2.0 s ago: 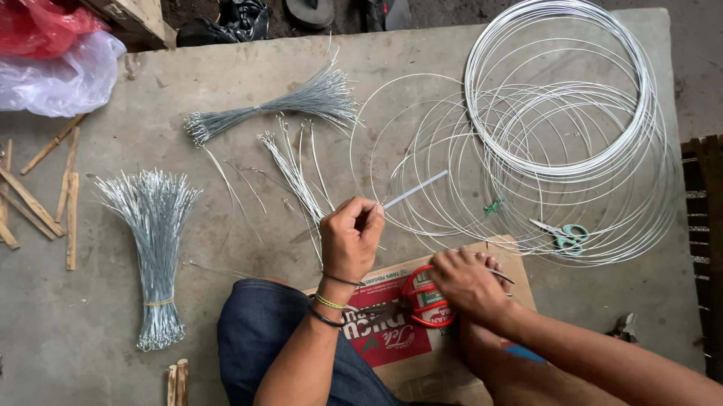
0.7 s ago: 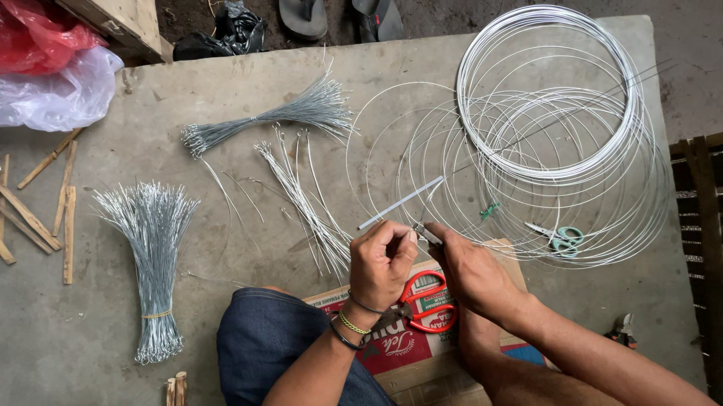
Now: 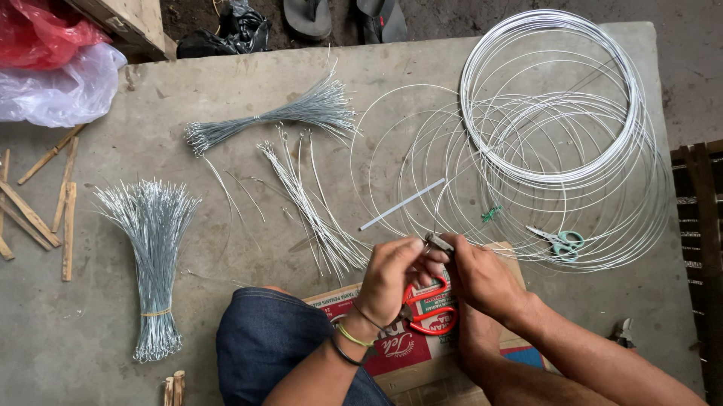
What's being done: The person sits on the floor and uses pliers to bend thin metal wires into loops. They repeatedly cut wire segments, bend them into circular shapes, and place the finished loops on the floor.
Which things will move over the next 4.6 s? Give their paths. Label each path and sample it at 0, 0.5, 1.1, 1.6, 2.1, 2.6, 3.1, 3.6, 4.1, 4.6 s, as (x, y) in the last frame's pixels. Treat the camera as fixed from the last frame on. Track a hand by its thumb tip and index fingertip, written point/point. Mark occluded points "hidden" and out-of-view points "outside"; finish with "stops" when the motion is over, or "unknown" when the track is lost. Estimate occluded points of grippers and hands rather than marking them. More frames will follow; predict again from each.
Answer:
grey metal pliers: (442, 245) (445, 256) (451, 265) (451, 260) (448, 255) (446, 252) (445, 249) (445, 280) (436, 299) (436, 299)
thin wire with looped end: (443, 214) (456, 195) (488, 211) (459, 231) (464, 229) (453, 209) (450, 204) (443, 241) (445, 255) (428, 244)
left hand: (419, 244)/(432, 253) (421, 261)/(421, 274) (430, 272)/(432, 284) (436, 266)/(439, 280) (432, 261)/(434, 272) (428, 256)/(420, 263) (423, 251)/(416, 260) (412, 239)/(407, 247) (425, 261)/(419, 272) (424, 248)/(424, 247)
right hand: (451, 263)/(447, 237) (452, 271)/(442, 241) (448, 267)/(445, 245) (451, 266)/(453, 244) (449, 268)/(446, 241) (452, 269)/(449, 241) (455, 269)/(447, 240) (451, 296)/(440, 274) (455, 262)/(451, 231) (436, 261)/(437, 258)

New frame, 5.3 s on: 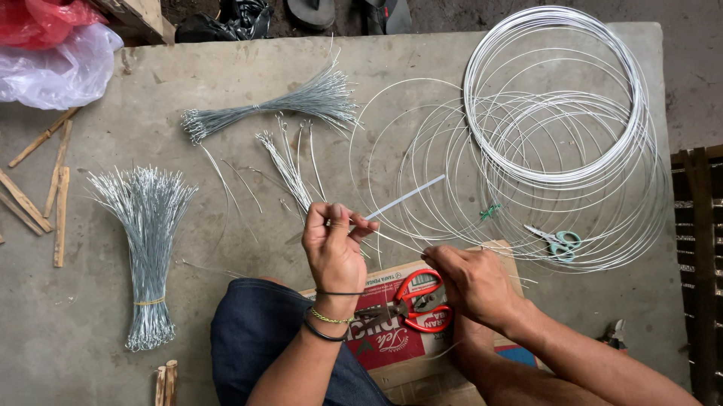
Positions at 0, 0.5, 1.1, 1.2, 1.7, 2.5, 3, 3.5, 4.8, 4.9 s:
grey metal pliers: (434, 299) (434, 299) (434, 299) (434, 299) (434, 299) (442, 300) (465, 266) stops
red-handled scissors: (403, 307) (403, 307) (403, 307) (403, 307) (403, 307) (403, 307) (418, 312) (479, 298) (475, 246) (472, 247)
thin wire with looped end: (401, 242) (378, 238) (458, 238) (450, 241) (444, 247) (429, 199) (431, 197) (426, 192) (443, 227) (443, 227)
left hand: (342, 208)/(341, 216) (260, 198)/(264, 210) (301, 192)/(267, 176) (385, 222)/(387, 199) (433, 247)/(436, 245) (404, 213)/(408, 208) (403, 215)/(411, 207) (397, 209)/(402, 196) (430, 241)/(441, 223) (431, 241)/(443, 224)
right hand: (441, 270)/(431, 255) (465, 267)/(455, 250) (469, 251)/(462, 237) (465, 256)/(457, 240) (457, 258)/(450, 239) (451, 291)/(442, 279) (428, 310)/(415, 293) (483, 326)/(441, 316) (456, 278)/(449, 262) (452, 272)/(449, 265)

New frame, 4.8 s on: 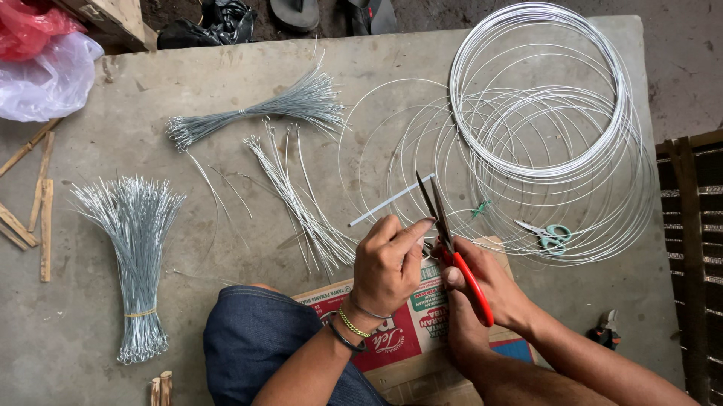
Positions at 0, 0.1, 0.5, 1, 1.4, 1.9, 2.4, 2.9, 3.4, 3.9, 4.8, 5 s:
red-handled scissors: (451, 250) (451, 250) (457, 247) (415, 306) (403, 320) (406, 328) stops
thin wire with looped end: (432, 223) (432, 223) (388, 225) (244, 201) (226, 206) stops
left hand: (418, 238)/(429, 220) (419, 239)/(430, 221) (421, 242)/(435, 225) (331, 221)/(349, 202) (332, 235)/(342, 237) (368, 262)/(365, 242) (397, 280)/(409, 273) (398, 300)/(409, 289) (348, 207)/(335, 202) (353, 183)/(342, 168) (444, 265)/(435, 228) (448, 270)/(439, 235)
right hand: (447, 274)/(441, 257) (443, 268)/(441, 260) (446, 268)/(446, 260) (438, 317)/(427, 288) (438, 324)/(420, 304) (495, 223)/(477, 213) (658, 184)/(608, 179) (599, 212)/(553, 195) (604, 226)/(545, 207) (552, 237)/(529, 216) (491, 269)/(472, 245) (484, 271)/(463, 245)

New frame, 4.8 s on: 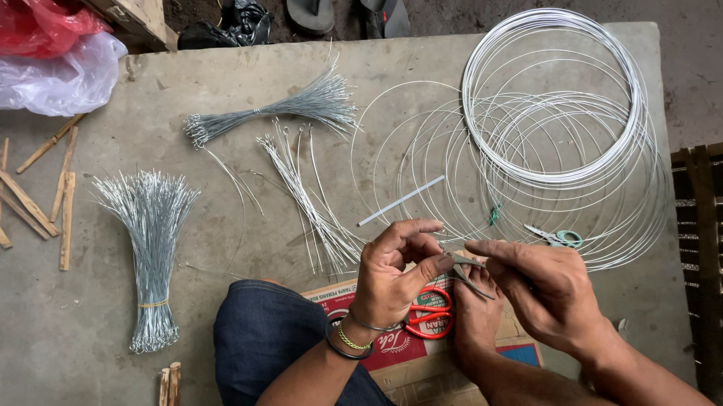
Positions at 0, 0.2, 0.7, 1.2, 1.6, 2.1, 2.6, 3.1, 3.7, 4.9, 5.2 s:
thin metal wire length: (454, 240) (451, 240) (437, 240) (406, 227) (431, 225) (434, 241) (413, 236) (430, 245) (431, 236) (431, 243) (436, 248)
left hand: (448, 263)/(441, 227) (452, 268)/(444, 234) (438, 250)/(425, 241) (405, 229)/(390, 233) (427, 261)/(424, 232) (434, 254)/(428, 245) (404, 230)/(393, 226) (431, 252)/(424, 233) (418, 237)/(419, 241) (427, 240)/(425, 247) (436, 261)/(431, 234)
right hand: (495, 267)/(477, 243) (488, 269)/(468, 244) (456, 268)/(444, 238) (423, 242)/(415, 224) (441, 230)/(444, 220) (447, 240)/(444, 246) (419, 254)/(428, 252) (447, 240)/(446, 248) (430, 253)/(436, 242) (435, 257)/(443, 252) (457, 248)/(455, 258)

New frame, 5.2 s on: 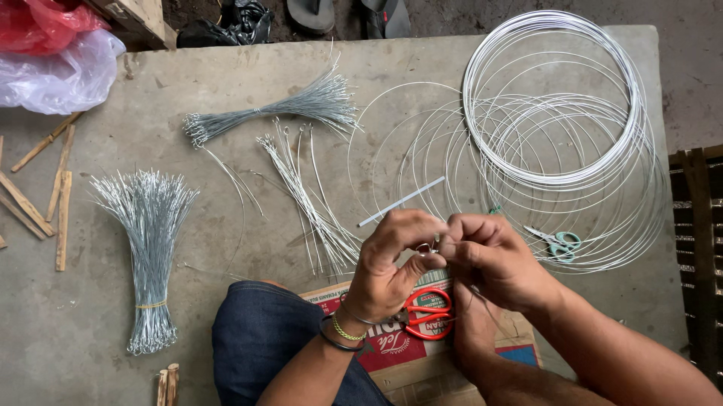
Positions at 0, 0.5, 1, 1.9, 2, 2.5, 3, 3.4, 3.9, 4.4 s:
grey metal pliers: (457, 264) (457, 264) (457, 264) (457, 264) (457, 264) (460, 261) (465, 266) (488, 252) (471, 281) (447, 245)
thin metal wire length: (437, 245) (434, 243) (440, 249) (432, 235) (432, 238) (424, 192) (433, 181) (437, 183) (446, 208) (461, 212)
left hand: (437, 258)/(432, 230) (428, 242)/(421, 246) (439, 256)/(432, 246) (423, 237)/(422, 239) (419, 242)/(417, 247) (386, 217)/(393, 227) (393, 221)/(400, 230) (398, 221)/(403, 231) (411, 227)/(416, 237) (421, 240)/(424, 251)
right hand: (458, 245)/(456, 255) (442, 254)/(445, 254) (458, 243)/(460, 253) (446, 240)/(443, 228) (449, 238)/(442, 227) (469, 283)/(471, 248) (473, 280)/(474, 261) (512, 272)/(502, 239) (471, 308)/(456, 282) (450, 254)/(443, 225)

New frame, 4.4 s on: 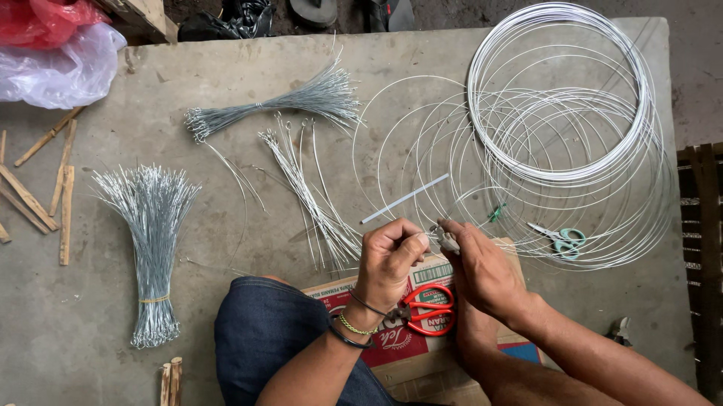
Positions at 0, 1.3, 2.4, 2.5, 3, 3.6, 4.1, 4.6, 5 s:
grey metal pliers: (448, 242) (466, 264) (460, 257) (459, 257) (457, 254) (467, 257) (469, 264) stops
thin metal wire length: (463, 209) (506, 241) (481, 223) (481, 223) (480, 223) (485, 223) (499, 228) (494, 227) (489, 208)
left hand: (423, 237)/(425, 248) (446, 266)/(448, 276) (443, 258)/(438, 257) (442, 256)/(436, 255) (441, 253)/(433, 253) (440, 254)/(454, 271) (448, 268)/(451, 281) (453, 271)/(453, 282) (452, 265)/(451, 273)
right hand: (451, 251)/(445, 221) (448, 260)/(452, 243) (458, 271)/(459, 260) (451, 275)/(454, 266) (459, 274)/(454, 247) (460, 260)/(468, 255) (450, 270)/(454, 242) (457, 266)/(465, 253) (460, 271)/(463, 257)

